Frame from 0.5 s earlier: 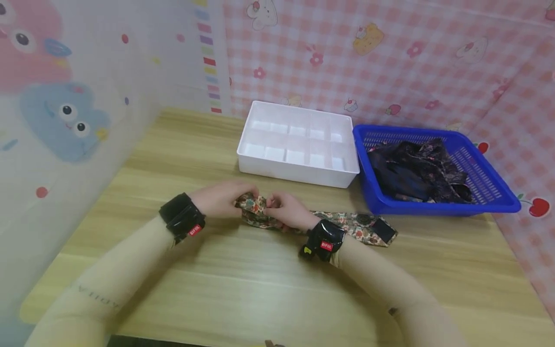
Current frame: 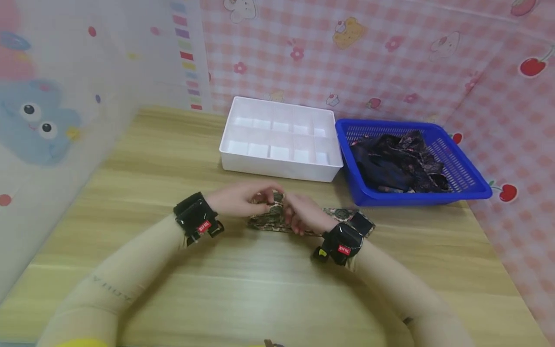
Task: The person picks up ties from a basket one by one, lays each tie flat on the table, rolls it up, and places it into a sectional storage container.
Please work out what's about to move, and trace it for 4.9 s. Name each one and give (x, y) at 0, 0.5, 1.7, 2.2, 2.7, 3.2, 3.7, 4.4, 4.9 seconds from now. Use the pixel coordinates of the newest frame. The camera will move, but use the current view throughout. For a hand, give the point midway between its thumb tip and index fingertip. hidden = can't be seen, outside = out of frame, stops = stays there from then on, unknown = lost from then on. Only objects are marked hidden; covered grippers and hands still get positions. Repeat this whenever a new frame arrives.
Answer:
green, red and cream patterned tie: (272, 216) (283, 219) (248, 208) (284, 216) (285, 212) (252, 209) (269, 203) (293, 211) (292, 203)
left hand: (275, 199) (282, 210) (252, 193) (290, 197) (284, 209) (246, 205) (261, 184) (291, 195) (286, 191)
right hand: (281, 206) (290, 217) (261, 203) (294, 209) (294, 210) (268, 209) (280, 202) (308, 215) (299, 208)

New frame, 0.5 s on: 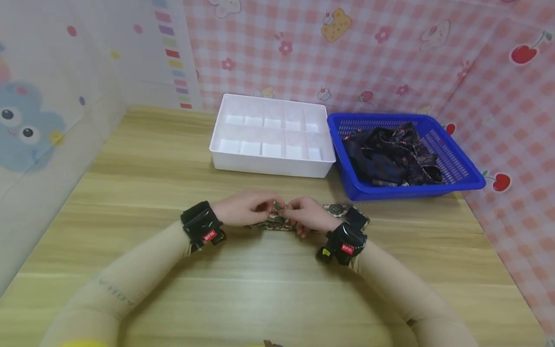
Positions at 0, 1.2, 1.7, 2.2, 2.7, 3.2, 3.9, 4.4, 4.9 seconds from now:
green, red and cream patterned tie: (276, 218) (239, 208) (276, 215) (278, 211) (244, 209) (260, 202) (286, 209) (285, 201) (276, 201)
left hand: (274, 208) (243, 192) (282, 195) (277, 207) (238, 205) (252, 183) (283, 192) (279, 189) (271, 206)
right hand: (283, 215) (253, 202) (287, 207) (287, 208) (261, 208) (272, 200) (302, 213) (292, 206) (277, 204)

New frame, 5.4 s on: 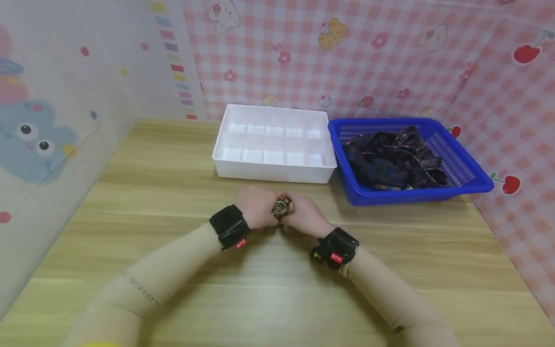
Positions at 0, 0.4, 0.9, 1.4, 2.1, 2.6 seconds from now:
green, red and cream patterned tie: (282, 206) (274, 203) (229, 130) (236, 140) (238, 145) (232, 148)
left hand: (270, 215) (268, 205) (233, 125) (233, 144) (236, 151) unknown
right hand: (278, 209) (277, 204) (302, 168) (301, 171) stops

